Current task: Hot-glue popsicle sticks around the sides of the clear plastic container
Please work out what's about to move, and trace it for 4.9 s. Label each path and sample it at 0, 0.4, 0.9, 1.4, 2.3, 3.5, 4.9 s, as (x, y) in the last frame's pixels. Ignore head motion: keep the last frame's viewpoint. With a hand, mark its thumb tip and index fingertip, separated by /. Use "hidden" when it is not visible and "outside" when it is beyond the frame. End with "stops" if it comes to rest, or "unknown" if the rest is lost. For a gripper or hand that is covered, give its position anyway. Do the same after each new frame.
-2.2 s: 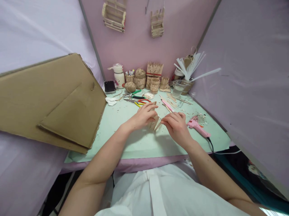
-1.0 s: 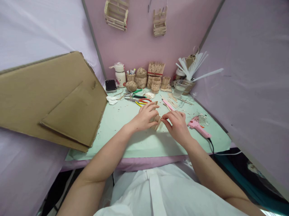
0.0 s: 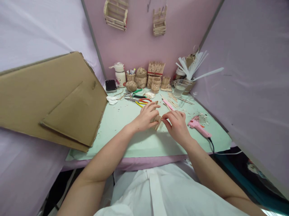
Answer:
left hand: (158, 122)/(159, 119) (158, 122)/(158, 118) (158, 122)/(159, 119) (158, 122)/(158, 119) (158, 122)/(158, 119) (159, 125)/(160, 104) (162, 127)/(157, 103)
right hand: (162, 118)/(162, 120) (162, 119)/(162, 119) (162, 119)/(162, 119) (159, 129)/(170, 109) (156, 127)/(170, 109) (156, 127)/(171, 109) (165, 119)/(176, 104)

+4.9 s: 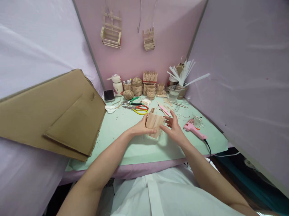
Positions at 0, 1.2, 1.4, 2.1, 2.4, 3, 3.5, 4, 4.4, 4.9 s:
left hand: (158, 132)/(152, 110) (158, 129)/(151, 110) (158, 129)/(151, 110) (158, 127)/(150, 112) (158, 127)/(150, 111) (158, 127)/(151, 112) (159, 130)/(151, 111) (159, 132)/(152, 110) stops
right hand: (159, 125)/(169, 110) (158, 125)/(168, 112) (159, 125)/(168, 112) (158, 126)/(167, 112) (157, 127)/(167, 112) (157, 127)/(166, 112) (161, 123)/(170, 111) (161, 123)/(170, 111) (161, 124)/(169, 112) (163, 120)/(173, 107)

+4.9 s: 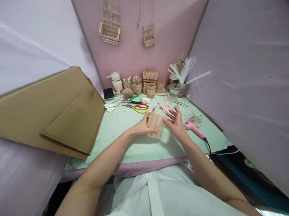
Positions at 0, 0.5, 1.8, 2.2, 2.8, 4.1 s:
clear plastic container with popsicle stick sides: (155, 124) (153, 116) (152, 116) (156, 124) (152, 116) (151, 122)
left hand: (159, 132)/(153, 112) (156, 123)/(149, 109) (156, 123)/(147, 106) (159, 132)/(153, 111) (155, 123)/(147, 106) (151, 131)/(148, 108)
right hand: (163, 118)/(174, 105) (155, 127)/(166, 112) (155, 129)/(165, 112) (163, 116)/(177, 101) (154, 128)/(165, 111) (153, 131)/(162, 112)

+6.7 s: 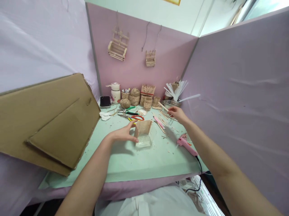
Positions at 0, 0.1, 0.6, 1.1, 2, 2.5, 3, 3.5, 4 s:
wooden popsicle stick: (164, 107) (166, 108) (145, 143) (147, 156) (132, 154) hidden hidden hidden hidden
left hand: (138, 141)/(140, 121) (136, 126)/(135, 114) (143, 137)/(144, 137) (140, 145)/(143, 153) (130, 151)/(132, 152) (123, 145)/(123, 149) (123, 146)/(124, 148) (125, 147)/(125, 151) (134, 141)/(131, 140)
right hand: (167, 111)/(167, 111) (169, 115)/(169, 114) (151, 150)/(152, 150) (157, 165)/(153, 164) (140, 140)/(142, 135) (137, 133)/(139, 136) (141, 134)/(144, 138) (140, 139)/(143, 133) (150, 139)/(157, 125)

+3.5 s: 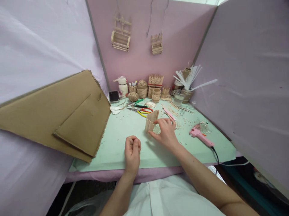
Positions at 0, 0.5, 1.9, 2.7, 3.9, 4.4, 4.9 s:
pink hot glue gun: (200, 135) (200, 135) (200, 135) (200, 135) (200, 135) (200, 135) (194, 130)
left hand: (136, 138)/(137, 142) (145, 132)/(142, 131) (149, 133)/(147, 124) (133, 128)/(136, 128) (141, 131)/(140, 128) (142, 132)/(140, 130) (138, 134)/(136, 133)
right hand: (150, 130)/(154, 124) (161, 130)/(167, 115) (161, 134)/(168, 121) (164, 123)/(164, 122) (155, 142)/(155, 144) (188, 129)/(189, 128) (192, 133)/(197, 135)

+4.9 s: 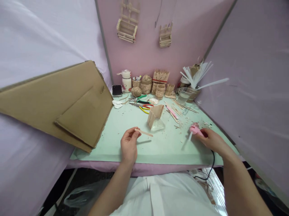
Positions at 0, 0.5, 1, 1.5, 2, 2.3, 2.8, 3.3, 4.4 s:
pink hot glue gun: (196, 130) (169, 139) (168, 139) (169, 138) (170, 138) (171, 138) (172, 137) (173, 137) (178, 135)
right hand: (194, 132)/(198, 135) (171, 142)/(162, 144) (171, 141)/(165, 149) (172, 141)/(167, 149) (172, 141)/(168, 149) (174, 140)/(170, 149) (175, 140)/(172, 148) (176, 139)/(174, 149) (180, 138)/(179, 146)

